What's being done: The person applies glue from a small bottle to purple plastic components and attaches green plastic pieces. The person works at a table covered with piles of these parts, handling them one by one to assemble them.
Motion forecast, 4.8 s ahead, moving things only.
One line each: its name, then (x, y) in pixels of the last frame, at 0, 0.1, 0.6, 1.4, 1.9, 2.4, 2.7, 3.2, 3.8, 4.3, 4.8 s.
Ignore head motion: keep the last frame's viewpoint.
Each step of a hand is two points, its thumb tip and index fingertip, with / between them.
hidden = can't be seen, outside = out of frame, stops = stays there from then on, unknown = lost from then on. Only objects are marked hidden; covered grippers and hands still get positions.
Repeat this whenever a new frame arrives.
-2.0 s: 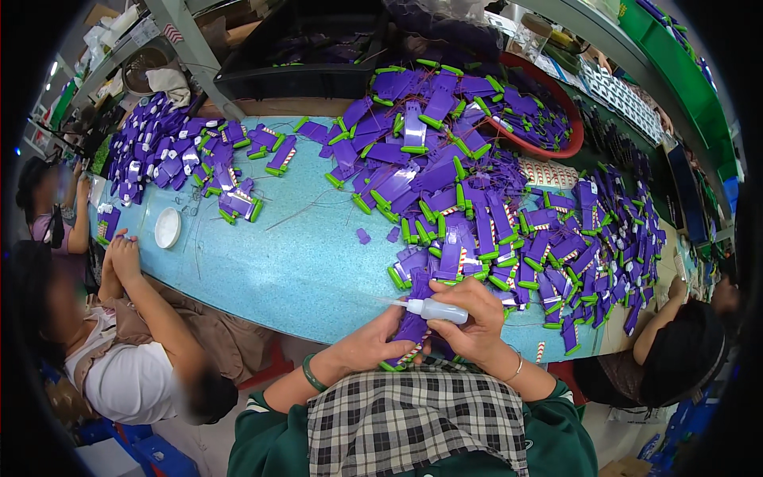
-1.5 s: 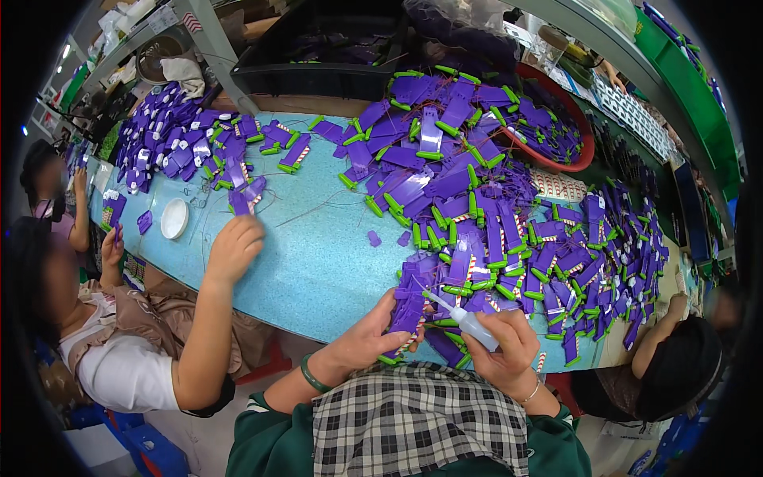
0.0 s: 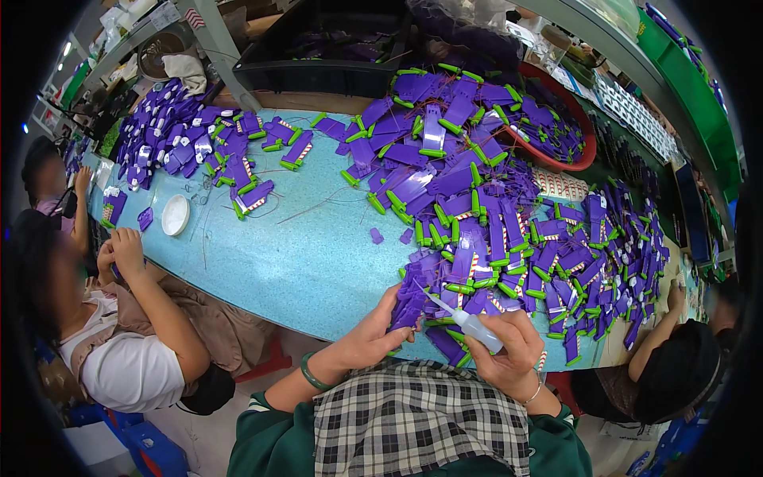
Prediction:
small translucent glue bottle: (476, 329) (475, 328) (472, 328) (472, 331) (470, 334) (469, 337) (467, 336) (466, 339) (465, 342) (461, 343) (458, 346)
bunch of purple toy wings: (410, 303) (412, 303) (410, 302) (399, 303) (402, 296) (389, 298) (390, 299) (390, 288) (382, 292) (380, 291) (382, 283)
left hand: (413, 331)/(415, 284) (414, 331)/(416, 283) (411, 330)/(413, 281) (406, 329)/(410, 283) (409, 322)/(401, 275) (401, 321)/(404, 274) (401, 321)/(403, 274) (403, 316)/(395, 271) (397, 312)/(395, 268) (398, 312)/(393, 269) (399, 309)/(387, 269)
right hand: (469, 336)/(482, 317) (468, 336)/(481, 316) (465, 335)/(478, 316) (463, 336)/(476, 317) (460, 340)/(474, 321) (460, 343)/(473, 325) (458, 343)/(470, 324) (457, 346)/(470, 327) (455, 347)/(469, 327) (453, 347)/(463, 329) (450, 352)/(462, 334)

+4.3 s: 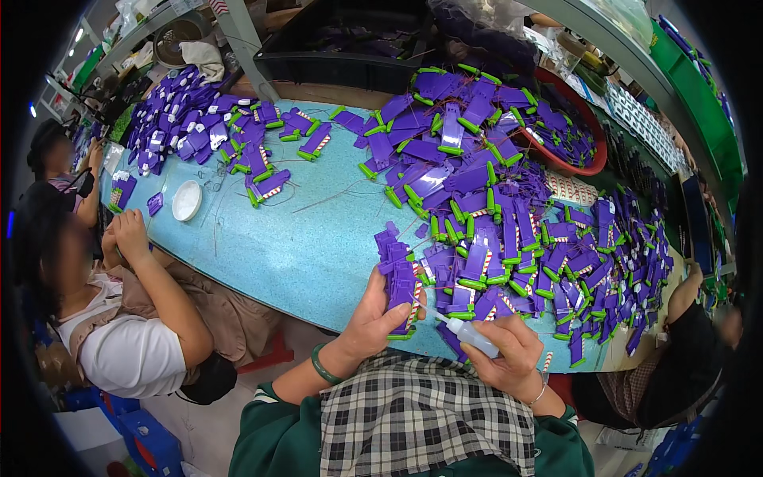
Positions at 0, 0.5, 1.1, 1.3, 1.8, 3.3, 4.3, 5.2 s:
small translucent glue bottle: (473, 337) (471, 340) (480, 333) (486, 330) (516, 338) (537, 353) (538, 348) (520, 337)
bunch of purple toy wings: (398, 280) (399, 274) (322, 182) (279, 118) (318, 130) hidden hidden hidden
bunch of purple toy wings: hidden hidden hidden hidden hidden (436, 261) (410, 297) (420, 274)
left hand: (413, 305)/(408, 262) (412, 303)/(401, 262) (327, 183)/(324, 165) (280, 129)/(271, 117) (451, 243)/(444, 216) (463, 305)/(460, 289) (418, 314)/(421, 302) (419, 265)/(419, 249)
right hand: (464, 342)/(477, 323) (461, 347)/(475, 328) (470, 339)/(487, 320) (475, 336)/(492, 318) (498, 341)/(524, 326) (520, 357)/(546, 342) (522, 351)/(549, 338) (504, 341)/(526, 324)

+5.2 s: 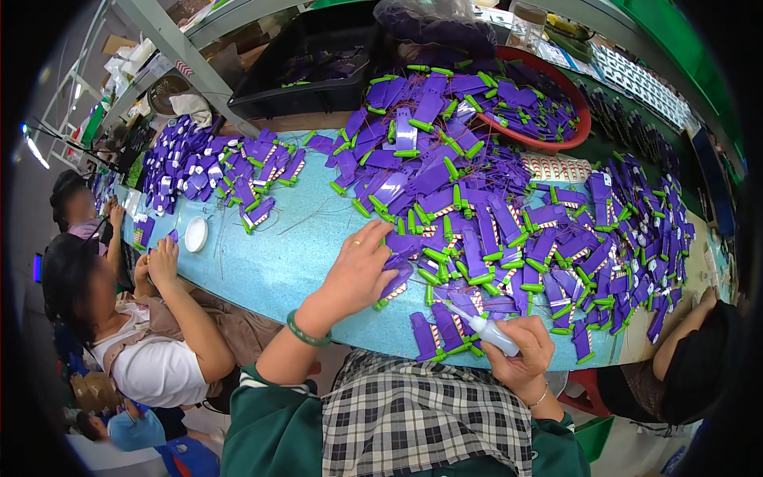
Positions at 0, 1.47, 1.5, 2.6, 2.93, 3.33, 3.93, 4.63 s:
small translucent glue bottle: (495, 336) (470, 343) (468, 343) (458, 318) (455, 319) (457, 320) (455, 324) (455, 327)
bunch of purple toy wings: (392, 279) (387, 305) (386, 306) (399, 299) (398, 300) (399, 299) (403, 297) (385, 292)
left hand: (392, 270)/(387, 255) (387, 321)/(377, 298) (385, 322)/(376, 300) (406, 306)/(404, 282) (406, 307)/(404, 286) (405, 308)/(404, 284) (410, 307)/(404, 283) (390, 294)/(386, 271)
right hand: (480, 341)/(498, 323) (460, 348)/(471, 330) (458, 348)/(468, 330) (453, 325)/(459, 305) stops

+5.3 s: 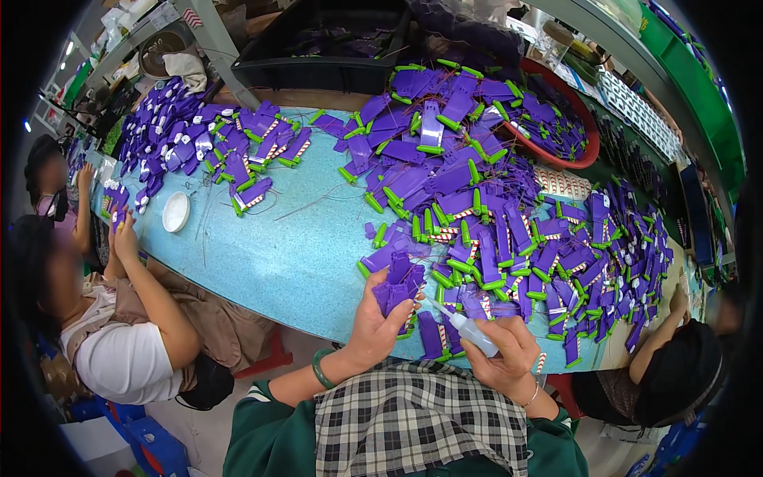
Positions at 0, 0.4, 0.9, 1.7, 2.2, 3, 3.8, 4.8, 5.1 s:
small translucent glue bottle: (475, 335) (473, 333) (467, 339) (466, 343) (467, 341) (467, 339) (461, 340) (485, 341) (502, 353)
bunch of purple toy wings: (399, 287) (401, 290) (397, 281) (400, 285) (403, 286) (405, 290) (409, 291) (287, 153) hidden
left hand: (408, 303)/(394, 270) (409, 305)/(397, 271) (409, 301)/(400, 264) (411, 300)/(398, 266) (417, 306)/(405, 271) (421, 311)/(412, 278) (419, 308)/(407, 277) (382, 265)/(384, 242) (383, 273)/(385, 258)
right hand: (465, 337)/(480, 320) (462, 336)/(479, 319) (458, 346)/(470, 327) (456, 349)/(468, 331) (456, 349)/(469, 329) (457, 344)/(469, 327) (452, 346)/(463, 328) (474, 344)/(494, 330) (488, 356)/(510, 344)

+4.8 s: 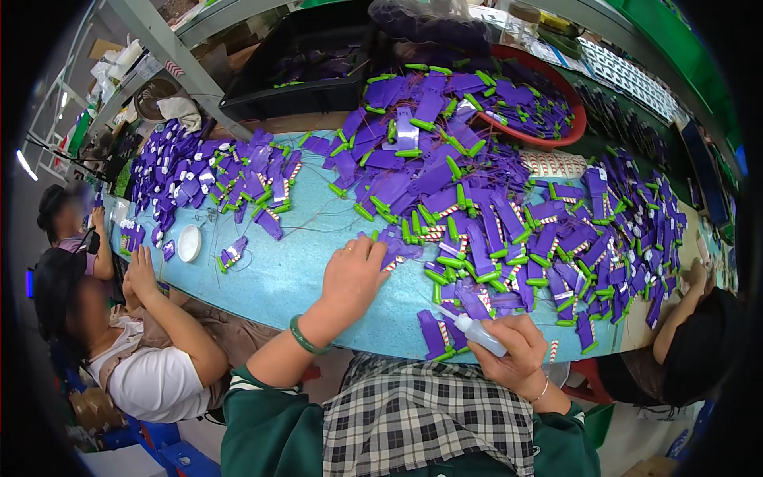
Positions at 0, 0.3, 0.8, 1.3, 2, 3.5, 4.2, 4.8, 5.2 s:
small translucent glue bottle: (479, 334) (500, 345) (510, 358) (564, 357) (511, 341) (481, 343) (461, 318) (440, 313) (467, 314)
bunch of purple toy wings: (387, 248) (389, 251) (384, 257) (477, 366) (321, 267) (385, 304) (399, 302) (416, 323) (411, 312)
left hand: (379, 271)/(378, 248) (380, 278)/(379, 264) (375, 273)/(374, 259) (470, 379)/(478, 359) (331, 280)/(318, 264) (379, 321)/(378, 292) (407, 319)/(410, 289) (421, 341)/(432, 307) (413, 326)/(420, 296)
right hand: (470, 338)/(484, 322) (488, 349)/(505, 334) (497, 358)/(519, 346) (549, 358)/(576, 346) (496, 343)/(518, 328) (469, 346)/(482, 331) (454, 324)/(464, 303) (430, 322)/(437, 300) (456, 321)/(468, 300)

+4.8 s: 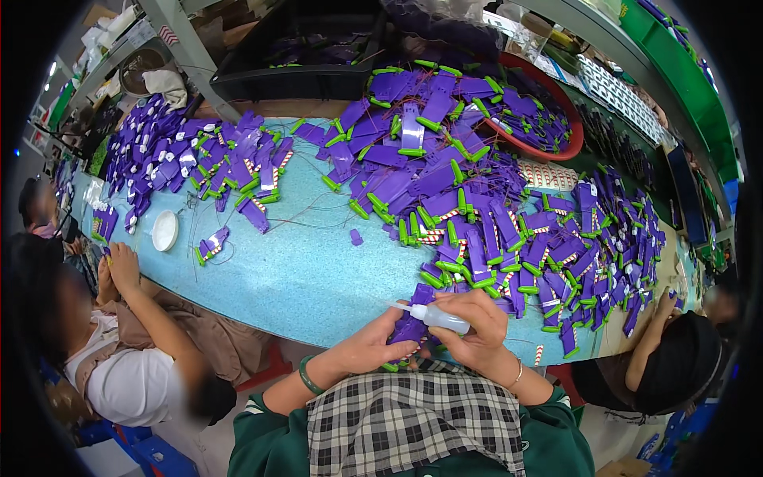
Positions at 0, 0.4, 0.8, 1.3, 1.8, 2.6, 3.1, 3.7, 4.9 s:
small translucent glue bottle: (440, 318) (468, 320) (466, 327) (463, 328) (461, 331) (462, 329) (462, 333) (461, 336) (456, 340)
bunch of purple toy wings: (410, 327) (406, 315) (402, 310) (399, 308) (403, 302) (386, 303) (391, 297) (381, 296) (385, 294)
left hand: (417, 345)/(425, 310) (409, 330)/(414, 299) (404, 326)/(408, 296) (404, 327)/(406, 296) (408, 323)/(403, 291) (394, 319)/(389, 282) (398, 318)/(392, 284) (391, 313)/(384, 272) (394, 316)/(385, 276)
right hand: (428, 327)/(439, 305) (455, 326)/(471, 306) (457, 332)/(470, 314) (455, 332)/(466, 313) (453, 335)/(465, 318) (454, 334)/(467, 316) (453, 338)/(466, 319) (454, 342)/(464, 324) (448, 346)/(459, 328)

